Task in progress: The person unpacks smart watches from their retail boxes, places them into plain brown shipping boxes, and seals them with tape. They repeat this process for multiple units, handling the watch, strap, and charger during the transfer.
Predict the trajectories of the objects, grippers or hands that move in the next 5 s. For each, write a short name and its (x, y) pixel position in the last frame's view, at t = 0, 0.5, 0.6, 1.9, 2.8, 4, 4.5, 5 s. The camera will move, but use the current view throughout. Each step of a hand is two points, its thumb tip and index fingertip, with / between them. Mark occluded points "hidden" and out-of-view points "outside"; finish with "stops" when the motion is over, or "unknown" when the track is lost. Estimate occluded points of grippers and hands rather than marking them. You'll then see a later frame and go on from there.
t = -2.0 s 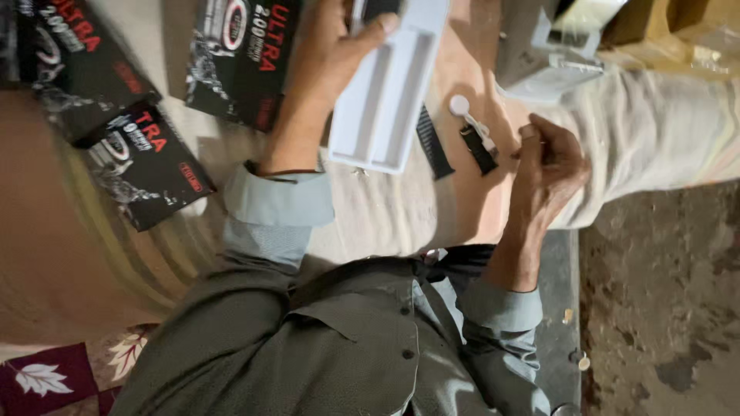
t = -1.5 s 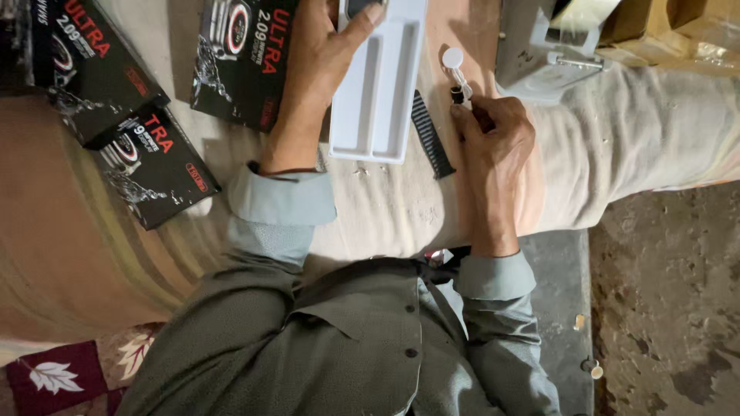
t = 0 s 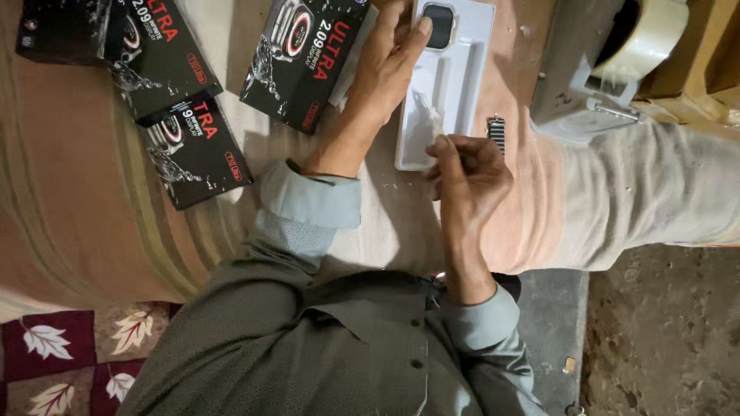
white box tray with smart watch: (445, 83) (426, 80) (423, 75) (422, 87) (442, 93) (432, 96) stops
white charger cable: (431, 121) (406, 96) (402, 88) (397, 104) (421, 127) (409, 127) stops
long black watch strap: (473, 164) (473, 164) (473, 164) (471, 145) (451, 116) (442, 122) (436, 135) (437, 139)
short black watch strap with buckle: (496, 134) (496, 134) (496, 134) hidden hidden (507, 147) (457, 112) (450, 105)
left hand: (424, 27)/(419, 1) (400, 17)/(396, 20) (395, 16)/(387, 33) (406, 19)/(396, 32) (425, 33)/(419, 44) (420, 28)/(423, 30) stops
right hand: (444, 139)/(448, 144) (513, 161)/(514, 158) (528, 163)/(528, 162) (484, 143)/(466, 140) (458, 125)/(469, 127) (505, 165)/(509, 159) (457, 129)/(463, 121) (451, 121)/(469, 121)

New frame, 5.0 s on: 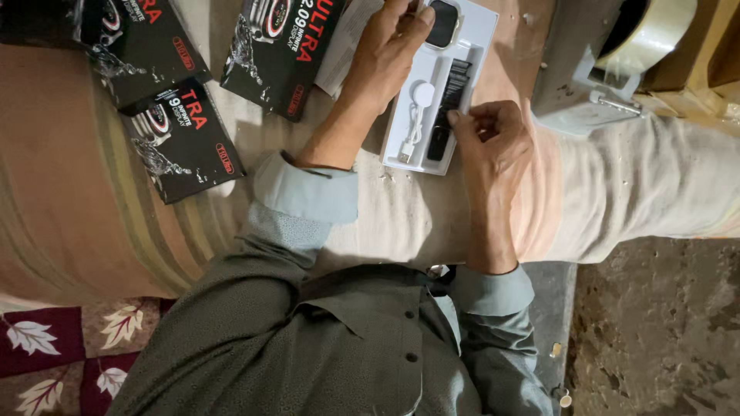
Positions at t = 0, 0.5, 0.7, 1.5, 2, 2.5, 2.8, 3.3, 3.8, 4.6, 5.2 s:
white box tray with smart watch: (439, 83) (435, 81) (441, 82) (440, 120) (447, 97) (452, 105) (455, 118) (506, 111) (523, 115) (538, 118) (528, 113)
white charger cable: (416, 118) (412, 116) (416, 116) (429, 134) (431, 131) (425, 121) (412, 125) (472, 107) (493, 104) (505, 101) (496, 101)
short black watch strap with buckle: (454, 95) (448, 96) (454, 96) (446, 157) (455, 139) (462, 122) (459, 139) (486, 136) (499, 136) stops
white paper leaflet: (340, 51) (340, 51) (340, 51) (340, 51) (340, 51) (340, 51) (340, 51) (375, 19) (419, 121) (394, 98) (584, 151)
left hand: (429, 13)/(424, 15) (429, 9)/(429, 11) (429, 15)/(424, 24) (455, 51)/(460, 43) (442, 37)/(450, 43) (459, 39)/(448, 60) (470, 35)/(473, 58) (366, 38)/outside (365, 131)/(367, 116) (325, 100)/(328, 94) (480, 105)/(472, 94)
right hand: (455, 111)/(474, 112) (484, 103)/(489, 89) (479, 116)/(468, 108) (418, 59)/(437, 38) outside/(380, 9) (507, 111)/(530, 101) (479, 147)/(471, 141) (503, 149)/(505, 140) (517, 153)/(517, 143) (523, 153)/(525, 144) (519, 149)/(521, 139)

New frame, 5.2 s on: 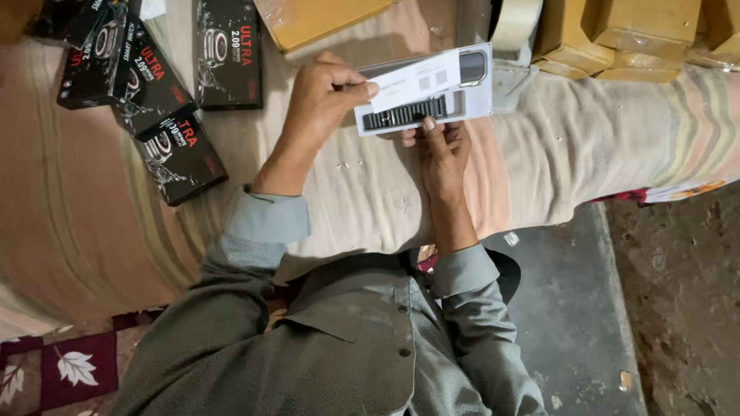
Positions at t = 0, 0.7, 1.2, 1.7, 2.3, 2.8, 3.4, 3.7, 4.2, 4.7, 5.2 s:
white box tray with smart watch: (424, 91) (416, 93) (415, 94) (418, 93) (424, 93) (420, 91) (424, 90) (421, 92) (438, 120) (441, 125) hidden
white paper leaflet: (414, 81) (404, 112) (402, 114) (402, 113) (410, 112) (398, 80) (405, 92) (403, 93) hidden hidden hidden
black ULTRA watch box lid: (229, 49) (229, 49) (223, 26) (193, 16) (362, 24) (362, 24) (375, 15) (366, 7) (456, 89) (463, 98) (453, 131)
left hand: (373, 90)/(369, 86) (294, 71)/(253, 59) (259, 71)/(203, 27) (246, 70)/outside (392, 108)/(379, 87) (377, 82)/(362, 77) (370, 40)/(347, 12) (370, 46)/outside (430, 121)/(434, 53) (416, 155)/(435, 65) (388, 167)/(437, 105)
right hand: (428, 120)/(430, 113) (429, 118)/(426, 112) (431, 116)/(425, 110) (432, 117)/(426, 110) (434, 116)/(428, 109) (434, 119)/(428, 111) (438, 120)/(431, 110) (437, 120)/(430, 109) (444, 118)/(436, 112) (442, 124)/(439, 106) (450, 135)/(485, 104)

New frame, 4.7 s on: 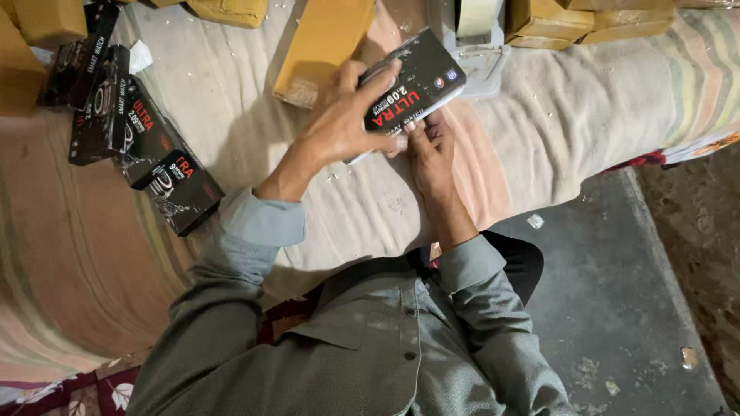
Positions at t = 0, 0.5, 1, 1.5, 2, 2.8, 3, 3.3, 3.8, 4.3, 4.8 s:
black ULTRA watch box lid: (402, 92) (398, 126) (381, 136) (359, 146) (359, 146) (359, 146) (359, 146) (359, 146) (368, 141) (504, 99) (382, 107)
plain brown shipping box: (325, 44) (325, 44) (325, 44) (341, 60) (382, 87) (339, 101) (325, 89) (319, 90) (325, 91) (315, 98) (299, 105)
left hand: (391, 155)/(391, 66) (371, 171)/(400, 103) (385, 154)/(388, 110) (329, 85)/(346, 44) (263, 47)/(284, 30) (370, 76)/(362, 50) (361, 35)/(345, 44) (358, 33)/(348, 41) (352, 42)/(339, 45) (358, 42)/(345, 47) (343, 32)/(338, 53)
right hand: (411, 121)/(406, 104) (419, 130)/(450, 94) (417, 118)/(440, 99) (410, 124)/(460, 80) (460, 84)/(460, 84) (409, 77)/(395, 84) (400, 91)/(405, 61) (401, 127)/(398, 124) (398, 133)/(427, 118) (595, 140)/(622, 118) (475, 96)/(511, 63)

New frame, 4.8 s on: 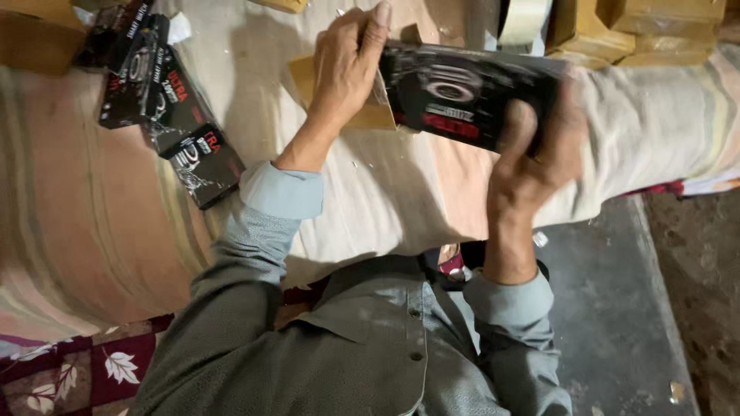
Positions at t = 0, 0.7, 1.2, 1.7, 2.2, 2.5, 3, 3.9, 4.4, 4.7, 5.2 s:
black ULTRA watch box lid: (472, 97) (363, 43) (382, 51) hidden hidden hidden hidden hidden hidden hidden hidden
plain brown shipping box: (353, 87) (349, 64) (356, 68) (361, 72) (382, 81) (393, 85) (384, 88) (367, 90) (329, 109) (327, 113) (334, 115)
strip of clear tape: hidden hidden hidden hidden hidden (540, 56) (534, 69) (499, 146) (379, 99) (389, 104) (389, 108)
left hand: (389, 16)/(377, 38) (346, 28)/(353, 11) (409, 103)/(385, 12) (407, 69)/(414, 19) (485, 90)/(466, 41) (510, 96)/(479, 52) (508, 102)/(475, 67) (441, 104)/(413, 25) (400, 144)/(333, 62) (395, 149)/(331, 71) (408, 147)/(345, 72)
right hand: (523, 98)/(566, 68) (382, 96)/(395, 76) (419, 64)/(418, 37) (374, 102)/(414, 47) (571, 75)/(572, 73) (550, 46)/(553, 63) (553, 82)/(546, 98) (503, 124)/(502, 142) (378, 94)/(394, 108) (382, 96)/(402, 101) (383, 102)/(410, 104)

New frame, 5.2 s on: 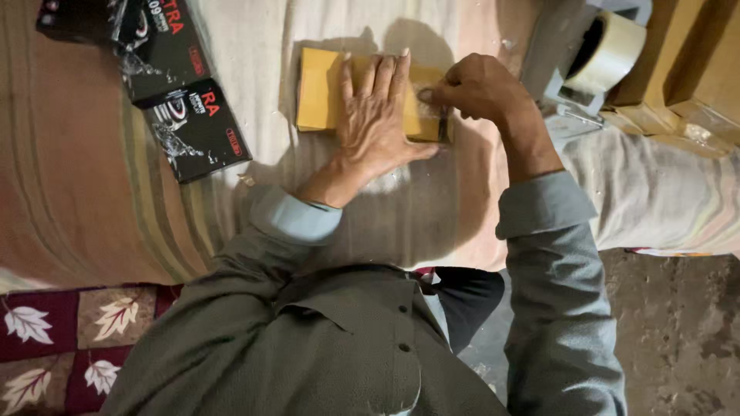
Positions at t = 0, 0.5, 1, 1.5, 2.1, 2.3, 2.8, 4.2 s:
plain brown shipping box: (372, 96) (376, 98) (379, 100) (479, 113) (457, 104) (464, 111) (478, 95) (489, 74)
strip of clear tape: (428, 102) (439, 100) (431, 99) (498, 92) (482, 83) (488, 92) (482, 83) hidden
left hand: (437, 154)/(399, 47) (447, 128)/(417, 54) (408, 153)/(417, 53) (527, 158)/(457, 48) (510, 147)/(434, 46) (490, 164)/(440, 6) (505, 94)/(492, 38) (487, 90)/(490, 36)
right hand: (425, 95)/(450, 104) (434, 84)/(463, 99) (527, 58)/(531, 75) (568, 137)/(581, 88) (533, 117)/(531, 84) (507, 133)/(519, 100) (497, 96)/(540, 50) (501, 58)/(489, 44)

